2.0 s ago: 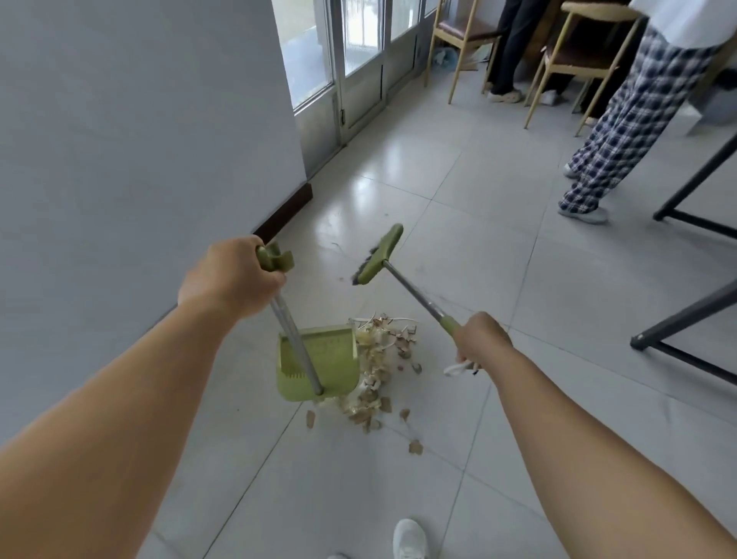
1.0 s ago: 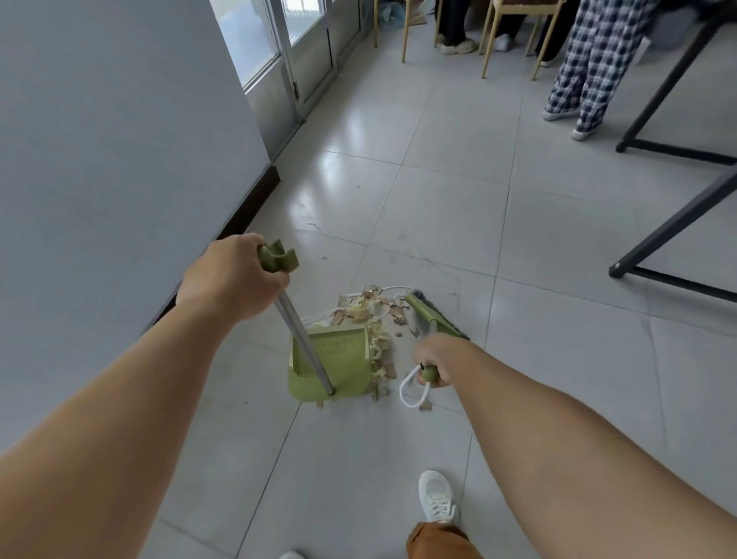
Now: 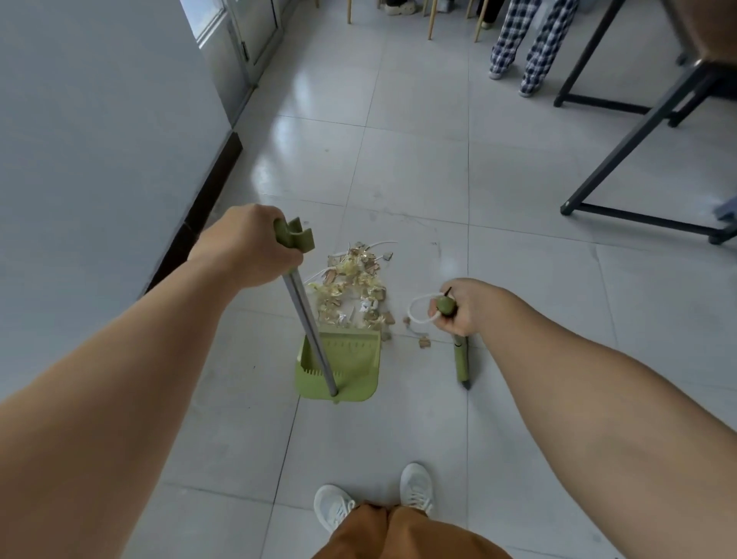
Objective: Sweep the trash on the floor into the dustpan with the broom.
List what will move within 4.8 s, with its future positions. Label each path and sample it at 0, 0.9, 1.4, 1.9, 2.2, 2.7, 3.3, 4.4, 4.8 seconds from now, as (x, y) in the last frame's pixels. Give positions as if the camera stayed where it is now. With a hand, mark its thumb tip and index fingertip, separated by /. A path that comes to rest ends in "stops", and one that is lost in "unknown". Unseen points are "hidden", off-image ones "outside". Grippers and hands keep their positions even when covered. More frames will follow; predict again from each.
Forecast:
green long-handled dustpan: (335, 362) (261, 383) (318, 359) (360, 348) (393, 402) (429, 424) (426, 364) (439, 292) (426, 281)
green broom with metal handle: (459, 341) (360, 257) (318, 214) (349, 261) (394, 277) (404, 313) (429, 241) (424, 198) (417, 203)
pile of paper scraps and trash: (352, 293) (352, 293) (352, 293) (352, 293) (352, 293) (352, 293) (352, 293) (352, 293) (401, 247)
left hand: (293, 256)/(284, 250) (233, 299)/(217, 298) (271, 292)/(252, 291) (298, 308)/(286, 309) (326, 354)/(316, 357) (354, 380)/(342, 384) (366, 317)/(354, 320) (402, 266)/(399, 265) (389, 251)/(386, 250)
right hand: (436, 304)/(435, 306) (360, 239)/(351, 240) (361, 228)/(362, 230) (406, 258)/(410, 260) (451, 257)/(455, 255) (465, 271)/(476, 269) (487, 208)/(496, 207) (471, 201)/(466, 201) (454, 219)/(457, 223)

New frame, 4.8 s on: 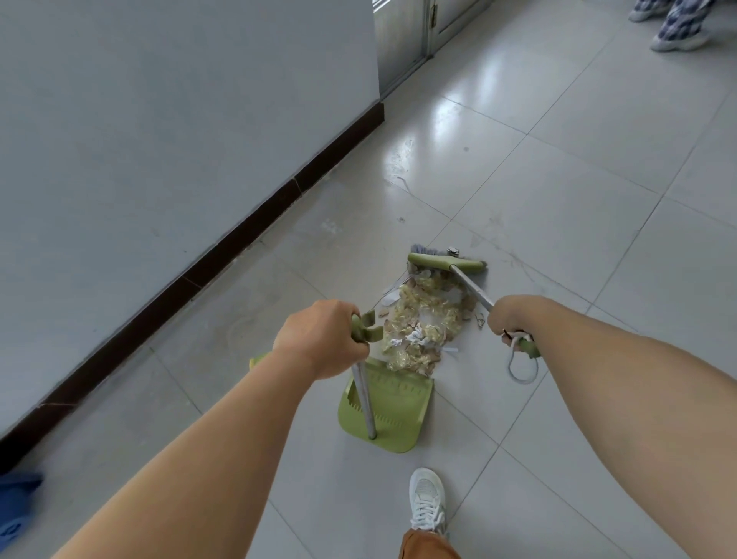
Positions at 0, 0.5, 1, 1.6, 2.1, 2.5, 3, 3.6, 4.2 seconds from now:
green long-handled dustpan: (383, 405) (343, 360) (296, 381) (300, 385) (299, 396) (290, 402) (273, 397) (261, 391) (254, 431)
green broom with metal handle: (466, 281) (411, 331) (325, 385) (348, 383) (416, 362) (431, 375) (339, 330) (313, 352) (266, 424)
pile of paper scraps and trash: (421, 323) (384, 323) (318, 372) (310, 376) (322, 381) (322, 381) (274, 378) (273, 366) (250, 424)
left hand: (362, 341)/(358, 337) (340, 317)/(333, 314) (303, 324)/(297, 311) (282, 341)/(274, 335) (274, 344)/(268, 335) (252, 341)/(247, 333) (235, 335)/(231, 329) (234, 339)/(227, 335) (241, 373)/(228, 370)
right hand: (506, 326)/(506, 333) (445, 412)/(437, 420) (330, 453)/(328, 460) (389, 457)/(376, 472) (444, 435)/(435, 447) (429, 444)/(423, 443) (308, 340)/(287, 347) (321, 412)/(307, 413) (304, 487)/(295, 491)

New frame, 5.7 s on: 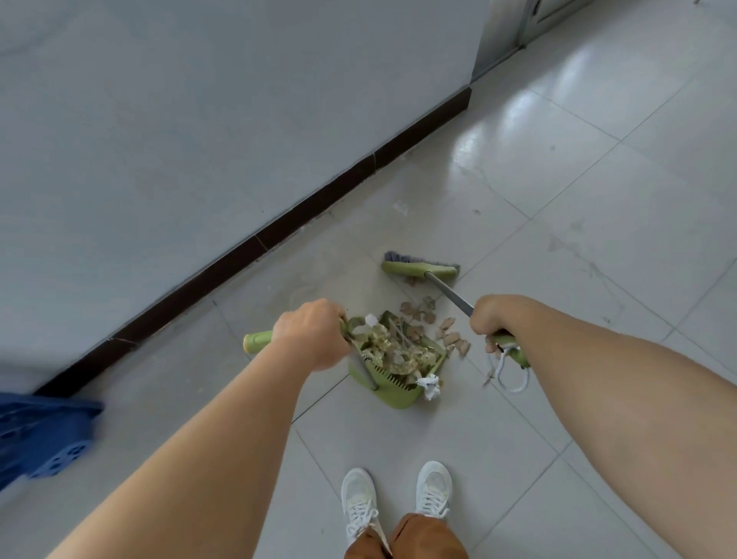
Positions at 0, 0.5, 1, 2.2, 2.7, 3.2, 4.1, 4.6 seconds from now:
green long-handled dustpan: (387, 373) (385, 383) (349, 421) (337, 414) (336, 406) (330, 415) (281, 438) (273, 498)
green broom with metal handle: (444, 289) (474, 344) (415, 428) (436, 401) (439, 359) (362, 416) (387, 390) (384, 370)
pile of paper scraps and trash: (398, 349) (399, 363) (365, 414) (356, 396) (354, 384) (340, 401) (292, 421) (284, 475)
left hand: (345, 339)/(341, 337) (336, 341)/(336, 338) (339, 371)/(337, 360) (300, 363)/(295, 362) (298, 359)/(294, 359) (302, 372)/(305, 357) (210, 404)/(201, 409) (183, 472)/(174, 469)
right hand: (481, 328)/(478, 329) (530, 398)/(530, 401) (473, 525)/(473, 521) (463, 455)/(457, 470) (444, 422)/(440, 420) (381, 497)/(376, 503) (428, 454)/(422, 454) (425, 420)/(420, 433)

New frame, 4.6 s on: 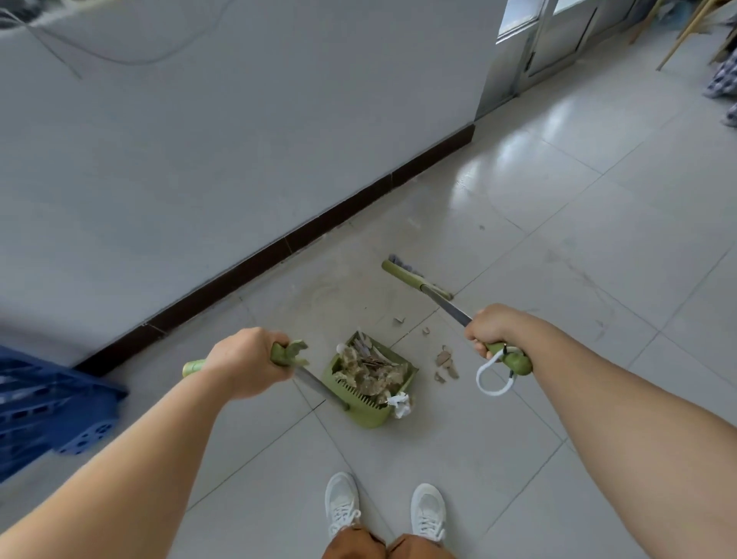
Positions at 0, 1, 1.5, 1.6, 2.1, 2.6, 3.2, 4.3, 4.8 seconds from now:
green long-handled dustpan: (363, 388) (385, 423) (396, 430) (397, 426) (385, 420) (376, 441) (366, 423) (385, 341) (433, 301)
green broom with metal handle: (442, 302) (488, 372) (519, 369) (519, 378) (417, 406) (398, 433) (406, 395) (488, 308) (566, 244)
pile of paper scraps and trash: (372, 370) (393, 403) (407, 413) (408, 409) (390, 401) (376, 428) (371, 407) (396, 319) (444, 283)
left hand: (294, 365)/(288, 362) (317, 390)/(315, 384) (337, 381)/(337, 378) (340, 379)/(341, 374) (338, 377)/(341, 375) (335, 395)/(340, 390) (307, 367)/(306, 356) (314, 301)/(313, 295) (368, 262)/(374, 249)
right hand: (476, 339)/(472, 348) (557, 416)/(533, 395) (555, 423)/(552, 426) (534, 417)/(537, 416) (420, 468)/(415, 475) (420, 487)/(414, 489) (444, 414)/(449, 429) (546, 359)/(559, 365) (609, 296)/(637, 301)

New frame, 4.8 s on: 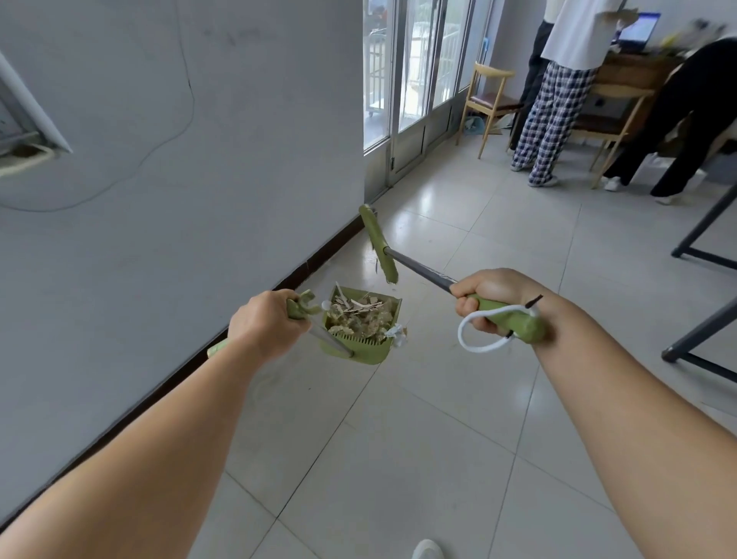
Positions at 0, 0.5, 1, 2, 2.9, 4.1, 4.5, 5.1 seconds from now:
green long-handled dustpan: (357, 333) (416, 279) (433, 237) (467, 174) (470, 167) (506, 136) (532, 123) (565, 107)
green broom with metal handle: (420, 270) (496, 237) (512, 235) (530, 185) (526, 136) (547, 87) (577, 82) (608, 71)
pile of paper scraps and trash: (362, 318) (418, 266) (437, 227) (473, 166) (475, 161) (511, 130) (537, 117) (571, 102)
left hand: (303, 316)/(305, 307) (368, 260)/(366, 255) (399, 218)/(398, 213) (448, 153)/(446, 148) (458, 144)/(458, 142) (492, 117)/(490, 116) (519, 106)/(517, 106) (558, 92)/(558, 92)
right hand: (453, 294)/(463, 291) (515, 258)/(523, 256) (529, 252)/(533, 249) (550, 192)/(555, 185) (547, 147)/(550, 145) (555, 103)/(558, 100) (579, 96)/(580, 92) (611, 83)/(610, 75)

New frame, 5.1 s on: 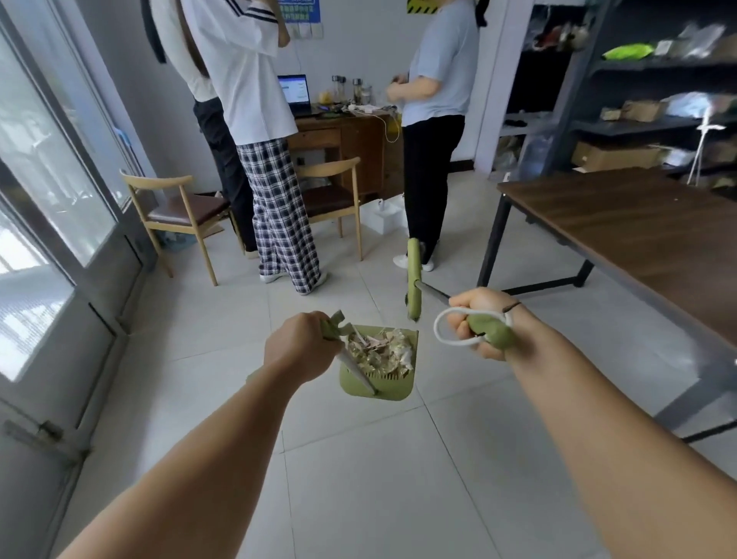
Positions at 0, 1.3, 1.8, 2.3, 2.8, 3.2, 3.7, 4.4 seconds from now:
green long-handled dustpan: (377, 369) (421, 201) (438, 183) (449, 172) (461, 156) (484, 150) (495, 138) (502, 119)
green broom with metal handle: (432, 292) (454, 159) (470, 145) (479, 140) (489, 130) (510, 124) (515, 112) (521, 95)
pile of paper scraps and trash: (380, 352) (426, 195) (442, 178) (454, 168) (465, 153) (488, 147) (498, 135) (505, 116)
left hand: (337, 340)/(333, 331) (408, 186)/(407, 186) (427, 170)/(425, 170) (438, 162)/(436, 162) (454, 149)/(454, 149) (477, 142)/(477, 142) (489, 130)/(489, 131) (497, 111)/(496, 112)
right hand: (452, 313)/(456, 315) (460, 159)/(459, 153) (473, 144)/(473, 140) (485, 138)/(484, 133) (496, 129)/(494, 125) (515, 128)/(515, 122) (521, 116)/(522, 111) (525, 99)/(525, 94)

